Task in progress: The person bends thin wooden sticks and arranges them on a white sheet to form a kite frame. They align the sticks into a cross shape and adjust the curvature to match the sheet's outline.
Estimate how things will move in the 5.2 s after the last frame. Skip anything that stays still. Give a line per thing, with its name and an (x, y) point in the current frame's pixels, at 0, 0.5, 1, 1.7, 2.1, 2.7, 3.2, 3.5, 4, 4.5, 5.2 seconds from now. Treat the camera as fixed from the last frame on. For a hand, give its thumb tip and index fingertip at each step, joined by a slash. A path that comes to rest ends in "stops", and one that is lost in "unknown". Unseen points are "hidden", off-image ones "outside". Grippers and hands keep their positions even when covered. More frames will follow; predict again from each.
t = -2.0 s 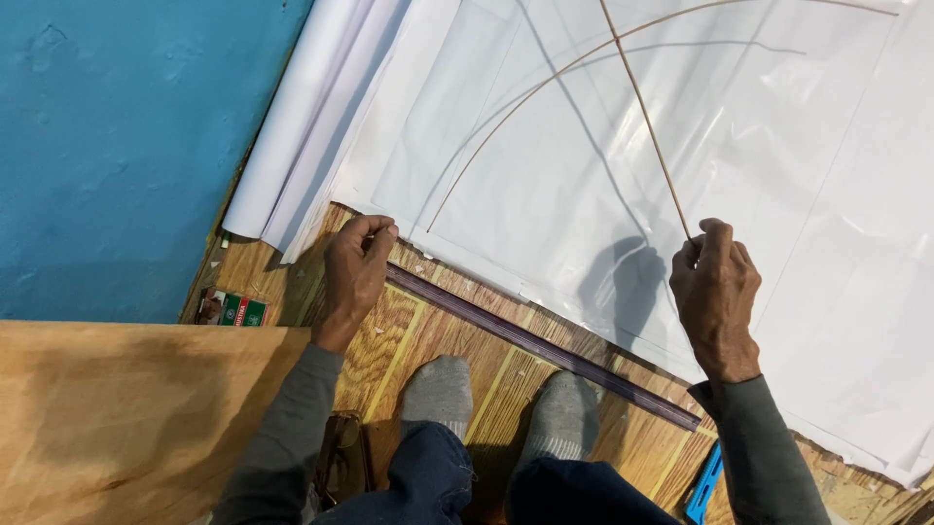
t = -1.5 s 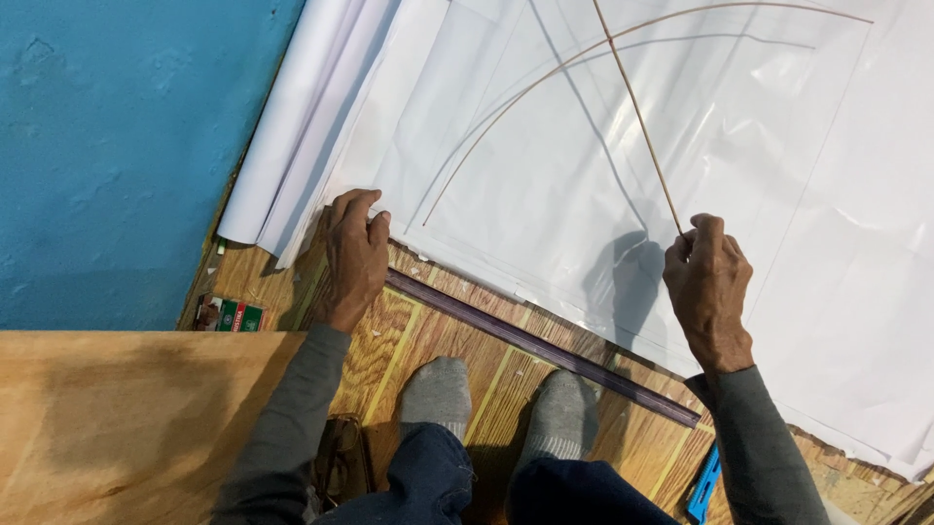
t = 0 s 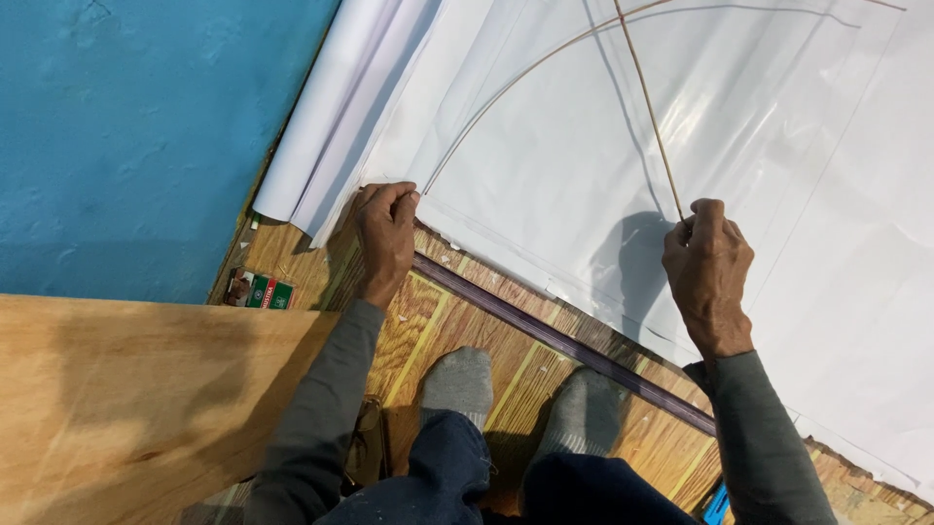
left hand: (408, 193)/(417, 189) (410, 191)/(416, 189) (412, 192)/(416, 190) (403, 189)/(410, 182) (393, 190)/(401, 176) stops

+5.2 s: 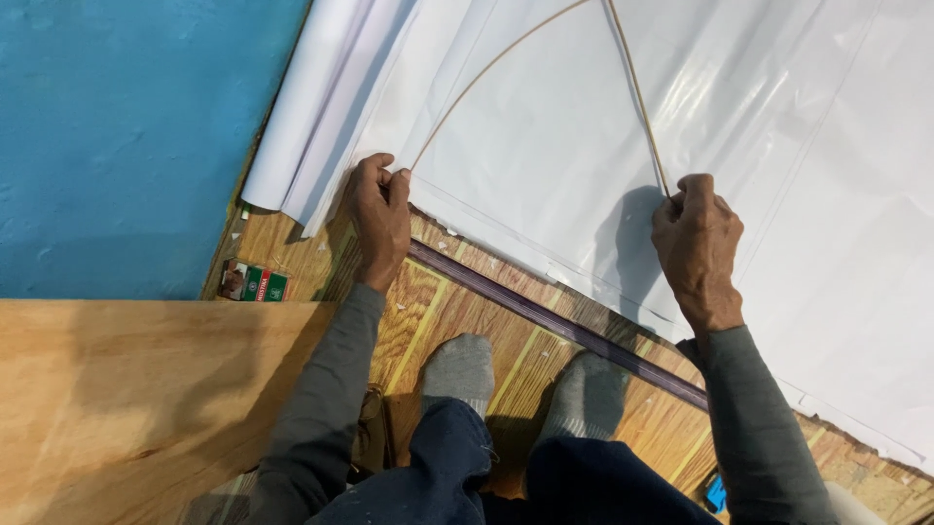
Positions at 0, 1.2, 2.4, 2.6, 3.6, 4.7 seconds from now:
thin wooden cross-shaped kite frame: (639, 93) (648, 116) (651, 125) (653, 127) (646, 110) (641, 93)
left hand: (398, 174)/(394, 164) (399, 173)/(391, 162) (401, 171)/(393, 159) (399, 174)/(393, 162) (403, 176)/(400, 163) (638, 157)/(645, 87)
right hand: (676, 208)/(683, 190) (676, 203)/(688, 187) (676, 212)/(703, 182) (678, 210)/(700, 182) (683, 212)/(721, 175) (655, 148)/(716, 103)

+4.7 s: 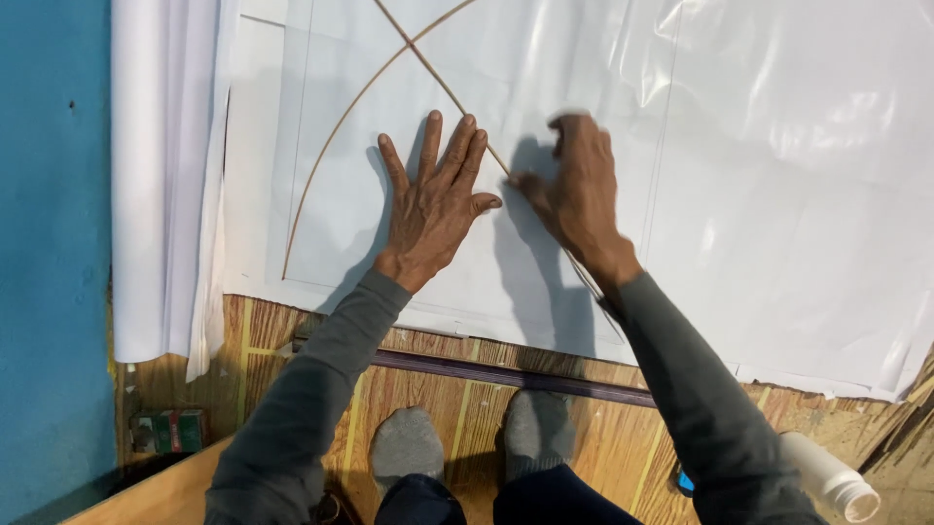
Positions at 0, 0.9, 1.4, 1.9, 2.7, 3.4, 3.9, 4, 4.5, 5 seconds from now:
thin wooden cross-shaped kite frame: (482, 139) (512, 177) (504, 175) (488, 151) (478, 133) (495, 148) (479, 151) (483, 152) (463, 167) (479, 144)
left hand: (501, 200)/(483, 133) (496, 198)/(490, 137) (500, 199)/(481, 136) (499, 196)/(478, 132) (418, 32)/outside (421, 17)/outside outside outside outside outside
right hand: (515, 186)/(555, 132) (590, 300)/(644, 263) (611, 337)/(666, 295) (549, 222)/(588, 193) (528, 216)/(579, 183) (602, 314)/(661, 287) (609, 333)/(662, 309) (608, 331)/(660, 309) (603, 336)/(657, 314) (608, 331)/(661, 311)

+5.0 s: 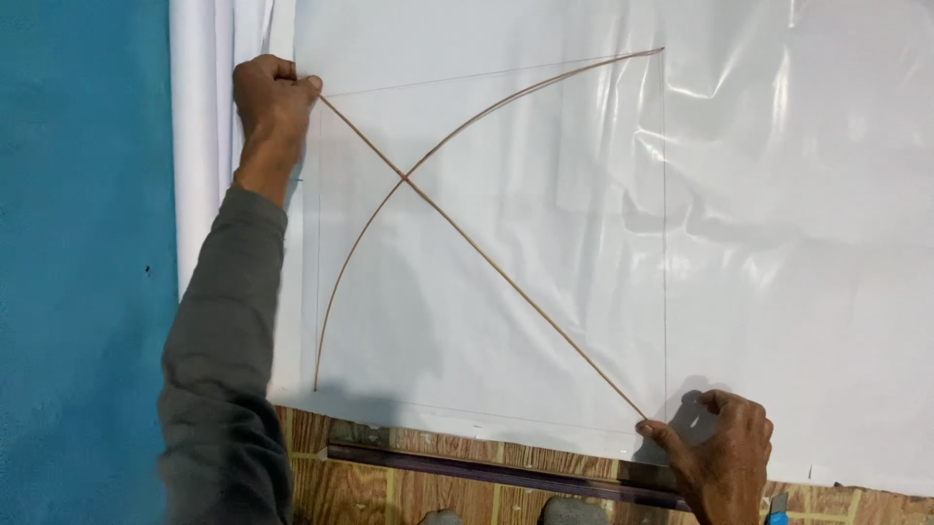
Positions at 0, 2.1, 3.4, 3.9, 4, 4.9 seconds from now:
thin wooden cross-shaped kite frame: (482, 254) (474, 237) (465, 228) (475, 237) (477, 238) (469, 235)
right hand: (645, 425)/(707, 399) (672, 427)/(735, 416) (650, 414)/(707, 395) (694, 457)/(724, 442) (686, 456)/(714, 438) outside

